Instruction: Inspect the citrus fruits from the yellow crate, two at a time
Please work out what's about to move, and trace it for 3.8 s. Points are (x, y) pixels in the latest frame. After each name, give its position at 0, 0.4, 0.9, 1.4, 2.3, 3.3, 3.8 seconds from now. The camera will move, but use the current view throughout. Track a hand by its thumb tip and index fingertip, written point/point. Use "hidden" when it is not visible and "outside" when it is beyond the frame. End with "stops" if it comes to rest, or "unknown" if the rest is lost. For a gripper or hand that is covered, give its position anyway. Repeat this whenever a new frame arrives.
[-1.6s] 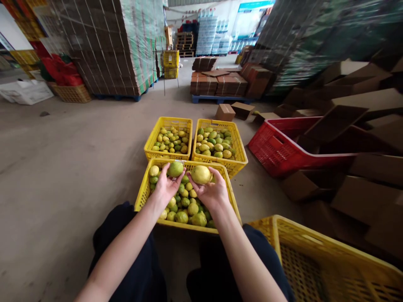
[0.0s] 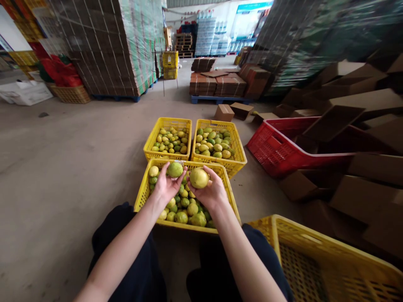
small green citrus fruit: (174, 169) (174, 171) (174, 174) (170, 172) (170, 174) (173, 179) (173, 180)
left hand: (170, 163)/(178, 163) (170, 162)/(177, 162) (171, 163)/(176, 166) (165, 167)/(174, 164) (170, 166)/(176, 163) (175, 167)/(172, 168) (174, 167)/(172, 170)

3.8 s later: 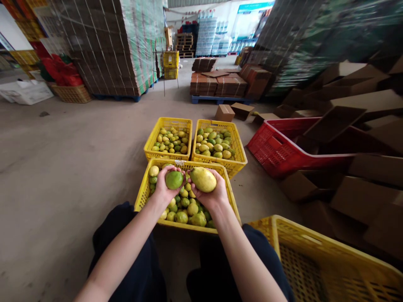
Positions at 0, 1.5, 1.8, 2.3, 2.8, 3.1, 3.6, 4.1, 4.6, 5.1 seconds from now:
small green citrus fruit: (174, 180) (176, 177) (176, 176) (177, 177) (170, 176) (158, 173) (159, 172) (166, 169) (169, 165) (176, 166)
large yellow lemon: (203, 180) (201, 176) (201, 176) (202, 177) (195, 176) (190, 175) (199, 179) (198, 178) (200, 172) (197, 171)
left hand: (175, 166)/(173, 170) (174, 169)/(175, 165) (174, 167)/(174, 165) (176, 168)/(174, 167) (166, 172)/(171, 166) (154, 167)/(156, 163) (155, 165)/(158, 164) (161, 165)/(170, 161) (178, 171)/(164, 156) (184, 177)/(174, 154)
right hand: (205, 170)/(197, 167) (206, 168)/(201, 164) (207, 167)/(202, 164) (207, 168)/(204, 166) (199, 167)/(195, 165) (193, 166)/(191, 164) (200, 168)/(192, 168) (200, 167)/(194, 168) (193, 177)/(205, 162) (194, 172)/(200, 158)

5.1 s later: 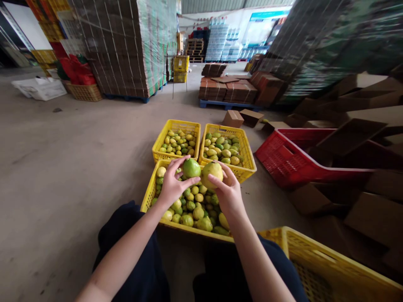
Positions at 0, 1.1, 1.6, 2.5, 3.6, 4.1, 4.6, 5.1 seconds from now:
small green citrus fruit: (191, 169) (183, 177) (187, 177) (189, 180) (188, 141) hidden hidden hidden
large yellow lemon: (212, 175) (221, 185) (212, 184) (212, 185) (240, 183) (207, 201) (237, 145) hidden
left hand: (199, 180)/(190, 157) (180, 166)/(185, 159) (184, 166)/(186, 162) (186, 170)/(189, 166) (180, 137)/(183, 138) unknown
right hand: (209, 176)/(215, 162) (231, 175)/(222, 164) (220, 176)/(218, 168) (221, 177)/(218, 168) (250, 177)/(249, 168) (209, 191)/(205, 191) unknown

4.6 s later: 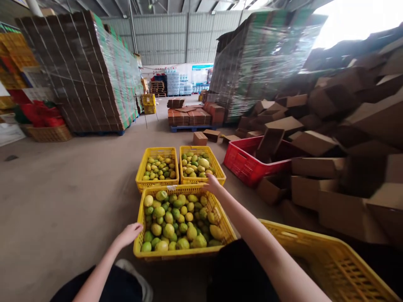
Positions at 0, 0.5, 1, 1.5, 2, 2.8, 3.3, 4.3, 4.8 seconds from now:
large yellow-green lemon: hidden hidden hidden hidden hidden hidden (196, 217) (213, 205) (200, 207)
left hand: (144, 227)/(144, 232) (145, 255)/(147, 259) (152, 251)/(155, 248) (130, 251)/(135, 246) (149, 223)/(152, 224) (172, 234)/(172, 224) (176, 203)/(175, 199) (149, 218)/(151, 213) (170, 198)/(172, 196)

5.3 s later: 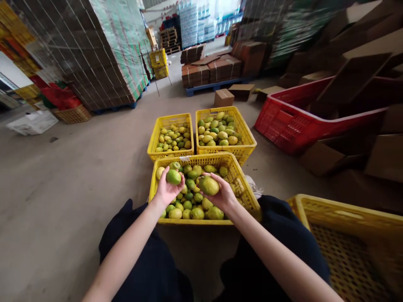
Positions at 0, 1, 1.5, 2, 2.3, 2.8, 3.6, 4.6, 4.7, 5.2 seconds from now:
large yellow-green lemon: (209, 185) (195, 178) (191, 177) (191, 179) (192, 181) (191, 183) (192, 183) (191, 187) (191, 186) (194, 183)
left hand: (170, 166)/(177, 170) (175, 172)/(184, 174) (167, 168)/(180, 170) (173, 168)/(184, 172) (174, 169)/(184, 172) (174, 170)/(184, 173) (170, 175)/(175, 175) (172, 172)/(174, 175) stops
right hand: (210, 174)/(205, 171) (186, 186)/(190, 170) (183, 183)/(186, 169) (184, 184)/(186, 171) (183, 185)/(187, 172) (183, 187)/(186, 174) (193, 176)/(191, 176) (187, 178)/(186, 178) (188, 177)/(187, 177) (196, 173)/(192, 174)

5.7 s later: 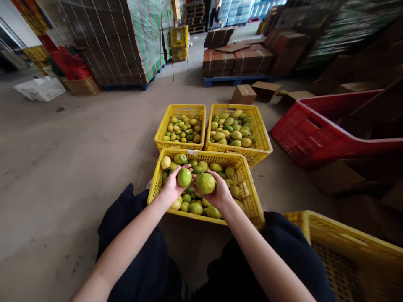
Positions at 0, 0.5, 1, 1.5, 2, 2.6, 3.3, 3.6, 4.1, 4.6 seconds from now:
right hand: (207, 172)/(201, 172) (207, 173)/(201, 174) (210, 174)/(204, 173) (210, 175)/(204, 175) (212, 176)/(210, 176) (214, 176)/(209, 175) (212, 179)/(208, 176) (213, 178)/(210, 175) (212, 179)/(207, 176) (211, 180)/(204, 177)

